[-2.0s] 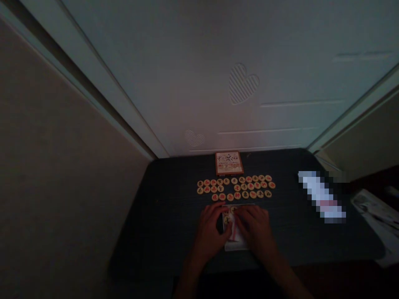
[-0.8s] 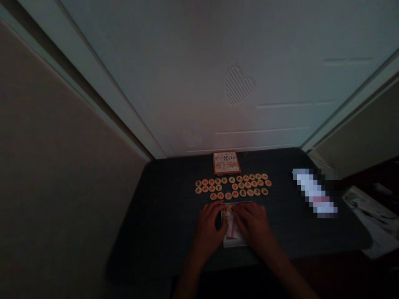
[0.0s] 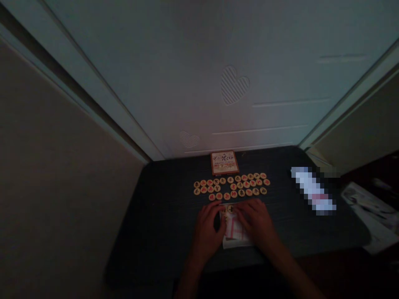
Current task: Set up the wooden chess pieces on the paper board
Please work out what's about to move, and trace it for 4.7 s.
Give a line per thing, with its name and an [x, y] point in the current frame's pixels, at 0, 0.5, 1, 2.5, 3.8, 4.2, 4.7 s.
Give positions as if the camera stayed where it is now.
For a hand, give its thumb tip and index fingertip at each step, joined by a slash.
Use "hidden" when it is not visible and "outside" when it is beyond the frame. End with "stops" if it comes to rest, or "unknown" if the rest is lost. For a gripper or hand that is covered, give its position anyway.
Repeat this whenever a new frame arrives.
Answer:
round wooden chess piece with black character: [241, 194] [242, 193] [241, 194] [267, 209] [237, 226] [234, 227] [231, 227]
left hand: [222, 217]/[226, 209] [220, 215]/[224, 210] [220, 216]/[224, 213] [220, 215]/[223, 213] [236, 233]/[236, 229] [235, 231]/[234, 229] [221, 229]/[222, 221]
right hand: [239, 211]/[236, 208] [242, 195]/[240, 196] [241, 195]/[241, 197] [265, 214]/[264, 204] [242, 229]/[234, 225] [241, 236]/[230, 225] [233, 226]/[229, 226]

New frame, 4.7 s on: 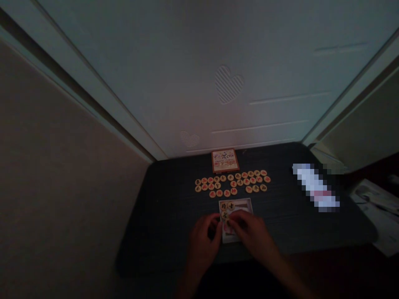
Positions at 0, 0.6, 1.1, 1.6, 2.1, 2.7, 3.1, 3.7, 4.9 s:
round wooden chess piece with black character: [198, 181] [198, 181] [198, 181] [198, 181] [198, 181] [198, 181] [198, 181] [195, 180] [185, 186]
left hand: [220, 224]/[221, 217] [219, 225]/[222, 218] [219, 225]/[222, 218] [219, 224]/[222, 219] [220, 224]/[222, 219] [214, 217]/[214, 213] [198, 189]/[197, 184] [195, 178]/[194, 177] [188, 188]/[185, 185]
right hand: [231, 222]/[228, 222] [228, 223]/[227, 226] [229, 229]/[226, 229] [230, 226]/[227, 222] [233, 220]/[228, 218] [258, 212]/[255, 209] [266, 209]/[263, 206] stops

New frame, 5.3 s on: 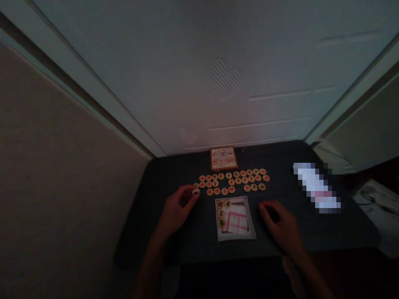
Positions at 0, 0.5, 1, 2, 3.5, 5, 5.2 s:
round wooden chess piece with black character: [196, 192] [239, 216] [241, 211] [235, 204] stops
left hand: [198, 196]/[197, 191] [239, 220]/[241, 216] [222, 215]/[224, 209] [220, 219]/[224, 215] stops
right hand: [262, 209]/[260, 207] [250, 224]/[246, 217] [244, 215]/[241, 211] [237, 204]/[237, 204] [240, 212]/[233, 205] [234, 207]/[235, 206] [234, 207]/[235, 206]

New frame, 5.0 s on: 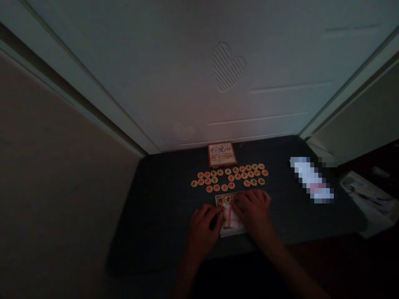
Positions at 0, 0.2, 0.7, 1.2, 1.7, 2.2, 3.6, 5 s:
left hand: [221, 216]/[224, 210] [221, 216]/[224, 210] [221, 215]/[224, 209] [221, 215]/[223, 209] [222, 216]/[224, 211] [221, 217]/[224, 215] [194, 191]/[191, 184] [215, 183]/[218, 182]
right hand: [234, 202]/[236, 201] [235, 203]/[236, 202] [241, 205]/[241, 203] [233, 212]/[229, 210] [235, 211]/[231, 208] [235, 211]/[230, 206] [254, 205]/[250, 204] [255, 204]/[250, 203]

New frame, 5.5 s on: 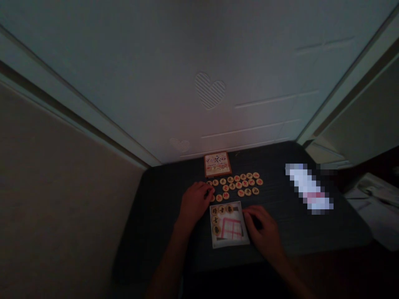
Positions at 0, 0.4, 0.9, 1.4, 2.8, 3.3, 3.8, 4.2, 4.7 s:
round wooden chess piece with black character: [212, 189] [213, 190] [212, 190] [216, 190] [201, 226] [222, 230] [225, 228] [226, 226] [225, 233]
left hand: [213, 191]/[214, 191] [213, 191]/[214, 192] [217, 189]/[213, 191] [218, 190]/[213, 190] [200, 231]/[202, 222] [223, 232]/[226, 228] [226, 234]/[229, 223] [217, 238]/[217, 225] [218, 251]/[217, 238]
right hand: [248, 215]/[243, 213] [247, 215]/[243, 214] [248, 215]/[243, 213] [248, 215]/[243, 214] [247, 215]/[244, 214] [229, 237]/[223, 229] [229, 229]/[226, 223] [226, 230]/[224, 223] [226, 235]/[223, 232]

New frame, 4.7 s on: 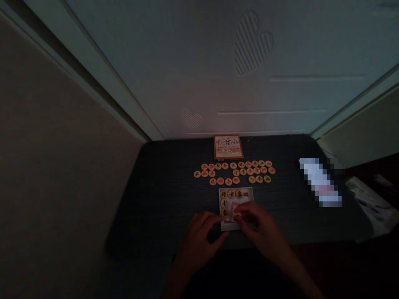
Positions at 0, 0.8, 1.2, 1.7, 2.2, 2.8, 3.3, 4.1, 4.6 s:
round wooden chess piece with black character: [238, 216] [226, 224] stops
left hand: [225, 233]/[225, 220] [223, 232]/[224, 223] [223, 232]/[225, 223] [223, 232]/[224, 222] [223, 232]/[223, 223] [217, 212]/[217, 206] [228, 197]/[223, 184] [244, 172]/[244, 171] [244, 174]/[243, 174]
right hand: [238, 219]/[235, 215] [229, 224]/[226, 224] [230, 223]/[226, 223] [233, 218]/[228, 215] [234, 212]/[227, 209] [265, 191]/[263, 186] [243, 198]/[246, 194] [271, 194]/[269, 196] [271, 193]/[269, 196]

